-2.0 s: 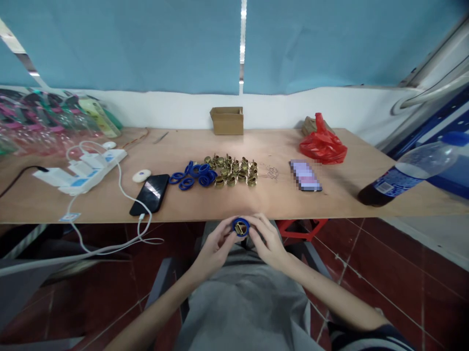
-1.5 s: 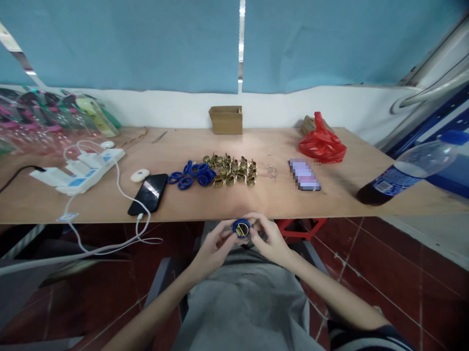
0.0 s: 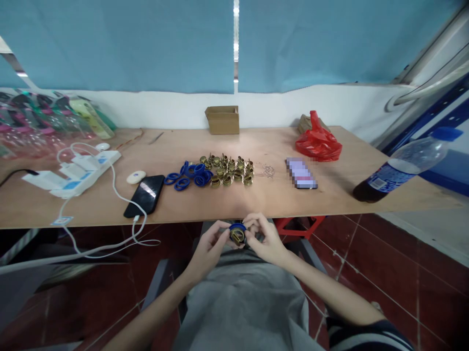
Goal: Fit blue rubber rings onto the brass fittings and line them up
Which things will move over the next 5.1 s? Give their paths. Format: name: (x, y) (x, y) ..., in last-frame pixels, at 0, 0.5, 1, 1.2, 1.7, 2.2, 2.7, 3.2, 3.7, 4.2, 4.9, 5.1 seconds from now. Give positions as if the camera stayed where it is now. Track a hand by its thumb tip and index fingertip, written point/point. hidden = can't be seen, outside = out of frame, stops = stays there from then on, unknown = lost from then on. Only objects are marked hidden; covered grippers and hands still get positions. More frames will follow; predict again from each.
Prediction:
brass fitting: (237, 236) (236, 231) (232, 231) (229, 227) (238, 191) (248, 164) (248, 162) (248, 164) (246, 159) (253, 182) (241, 153) (238, 148)
blue rubber ring: (237, 230) (237, 228) (232, 234) (229, 231) (237, 193) (247, 167) (248, 167) (247, 169) (246, 164) (258, 184) (239, 147) (239, 150)
left hand: (232, 229)/(234, 231) (234, 230)/(234, 231) (236, 237)/(238, 223) (235, 238)/(233, 219) (242, 203)/(241, 188) (248, 176)/(254, 166) (251, 178)/(252, 165) (252, 181)/(250, 167) (249, 178)/(251, 161) (252, 197)/(260, 194) (238, 149)/(239, 146) (238, 151)/(239, 149)
right hand: (245, 233)/(244, 223) (245, 233)/(242, 219) (244, 235)/(236, 228) (253, 228)/(244, 219) (272, 179)/(274, 178) (273, 177)/(273, 178) (267, 184)/(271, 184) (259, 165)/(266, 171) (253, 160)/(257, 169) (263, 155)/(265, 165) (265, 153)/(267, 162) (265, 152)/(267, 161)

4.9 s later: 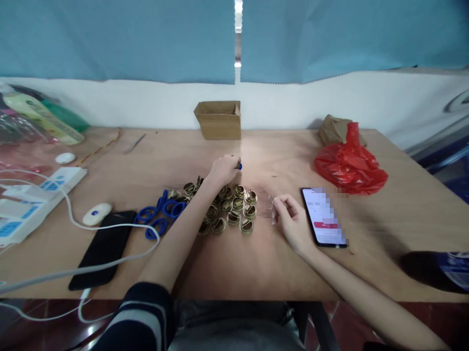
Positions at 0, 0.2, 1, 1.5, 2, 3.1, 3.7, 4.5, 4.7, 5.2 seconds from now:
brass fitting: (240, 181) (237, 168) (234, 166) stops
thin wire ring: (273, 212) (274, 212) (271, 212) (264, 218) (261, 220) (270, 232) (260, 224) (256, 223) hidden hidden
brass fitting: hidden hidden (244, 179) (255, 215) (256, 218) (255, 222) (255, 222) (252, 222) stops
left hand: (237, 169)/(239, 164) (237, 171)/(238, 166) (245, 184)/(251, 177) (254, 211)/(260, 207) (257, 214)/(261, 213) (254, 216)/(258, 217) (254, 217)/(257, 217) (249, 218)/(258, 215) (249, 221)/(258, 218) (249, 221)/(258, 222)
right hand: (275, 198)/(276, 209) (274, 197)/(276, 208) (274, 198)/(274, 209) (268, 214)/(266, 220) (264, 216)/(266, 222) (270, 221)/(269, 225) (261, 224)/(264, 227) (256, 230)/(260, 231) (256, 232)/(261, 238) (255, 232)/(259, 242)

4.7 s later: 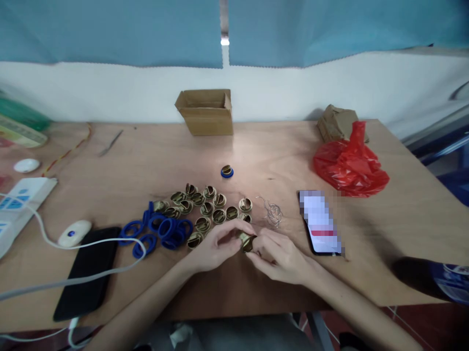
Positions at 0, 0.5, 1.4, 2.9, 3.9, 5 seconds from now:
brass fitting: (247, 242) (245, 240) (247, 237) (244, 233) (244, 233) (237, 225)
left hand: (243, 243)/(253, 236) (243, 244)/(254, 242) (244, 233)/(253, 227) (239, 226)/(250, 222) (239, 227)/(250, 223) (240, 230)/(241, 218)
right hand: (251, 253)/(257, 260) (251, 252)/(255, 261) (252, 244)/(256, 242) (259, 257)/(247, 243) (261, 252)/(250, 240) (267, 212)/(264, 211)

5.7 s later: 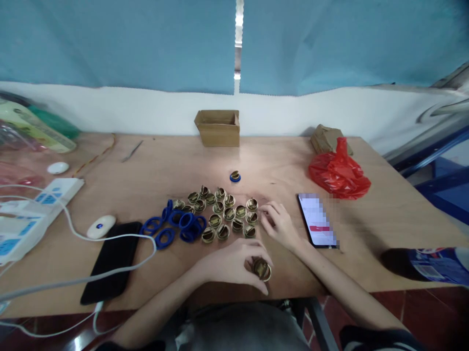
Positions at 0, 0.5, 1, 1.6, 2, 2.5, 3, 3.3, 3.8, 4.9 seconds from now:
brass fitting: (262, 269) (223, 266) (223, 254) (239, 257) (240, 217) (245, 209) (250, 213) (252, 213) (251, 214) (248, 215)
blue rubber ring: hidden hidden (196, 220) (199, 217) (247, 192) (255, 208) (247, 212) stops
left hand: (271, 295)/(274, 273) (225, 279)/(230, 260) (230, 264)/(226, 246) (246, 269)/(245, 251) (247, 228)/(246, 210) (251, 218)/(251, 201) (252, 220)/(253, 205) (249, 217)/(252, 206) stops
right hand: (264, 215)/(259, 213) (200, 231)/(192, 227) (200, 226)/(203, 223) (200, 225)/(205, 222) (250, 199)/(250, 200) (255, 217)/(258, 204) (250, 222)/(248, 207) (250, 222)/(251, 201) (257, 217)/(252, 211) (255, 216)/(251, 214)

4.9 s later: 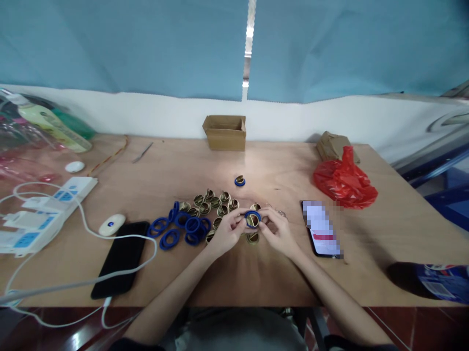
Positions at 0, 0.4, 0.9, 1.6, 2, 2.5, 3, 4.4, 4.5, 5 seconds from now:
brass fitting: (252, 220) (257, 221) (256, 224) (256, 223) (258, 223) (258, 225) (261, 226) (249, 192) (252, 188) (255, 179)
blue rubber ring: (252, 218) (257, 221) (258, 227) (256, 224) (258, 216) (258, 222) (261, 228) (252, 192) (255, 187) (257, 182)
left hand: (252, 219)/(256, 213) (256, 223)/(259, 216) (256, 219)/(258, 219) (253, 219)/(253, 221) (256, 221)/(257, 219) (258, 225)/(259, 213) (266, 239)/(262, 219) (250, 197)/(251, 187) (251, 192)/(253, 185) (257, 191)/(255, 183)
right hand: (259, 222)/(255, 219) (262, 216)/(262, 223) (261, 217)/(264, 226) (262, 224)/(262, 228) (264, 219)/(261, 220) (260, 226)/(259, 222) (278, 207)/(274, 205) (270, 213)/(268, 215) (270, 213)/(268, 215) (269, 212)/(266, 208)

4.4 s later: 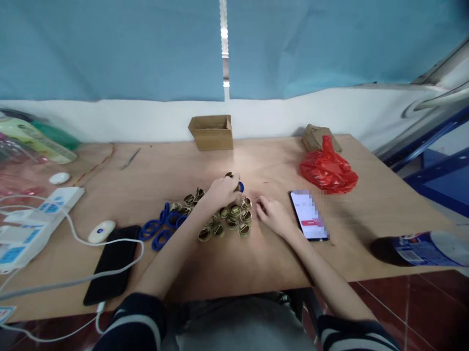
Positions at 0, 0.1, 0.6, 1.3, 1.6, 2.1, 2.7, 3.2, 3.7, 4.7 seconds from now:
brass fitting: (237, 187) (241, 184) (242, 174) stops
blue rubber ring: (241, 187) (244, 183) (244, 177) stops
brass fitting: (246, 204) (246, 204) (246, 204) (245, 202) (252, 196) (246, 208) (243, 210) (246, 206) (246, 209) (243, 208)
blue rubber ring: hidden hidden hidden (184, 223) (197, 211) (244, 207) (241, 210) (244, 204) (245, 208) (242, 205)
left hand: (238, 191)/(239, 182) (240, 187)/(241, 180) (244, 185)/(242, 178) (186, 226)/(180, 220) (201, 219)/(198, 206) (244, 213)/(247, 201) (246, 216)/(245, 204) (241, 208)/(245, 199) (243, 211)/(245, 202) (241, 206)/(242, 202)
right hand: (258, 205)/(257, 208) (259, 205)/(257, 207) (258, 205)/(255, 202) (246, 206)/(243, 199) (249, 202)/(248, 193) (244, 216)/(243, 202) (248, 209)/(242, 201) (250, 205)/(247, 199) (250, 206)/(245, 202) (248, 209)/(245, 203)

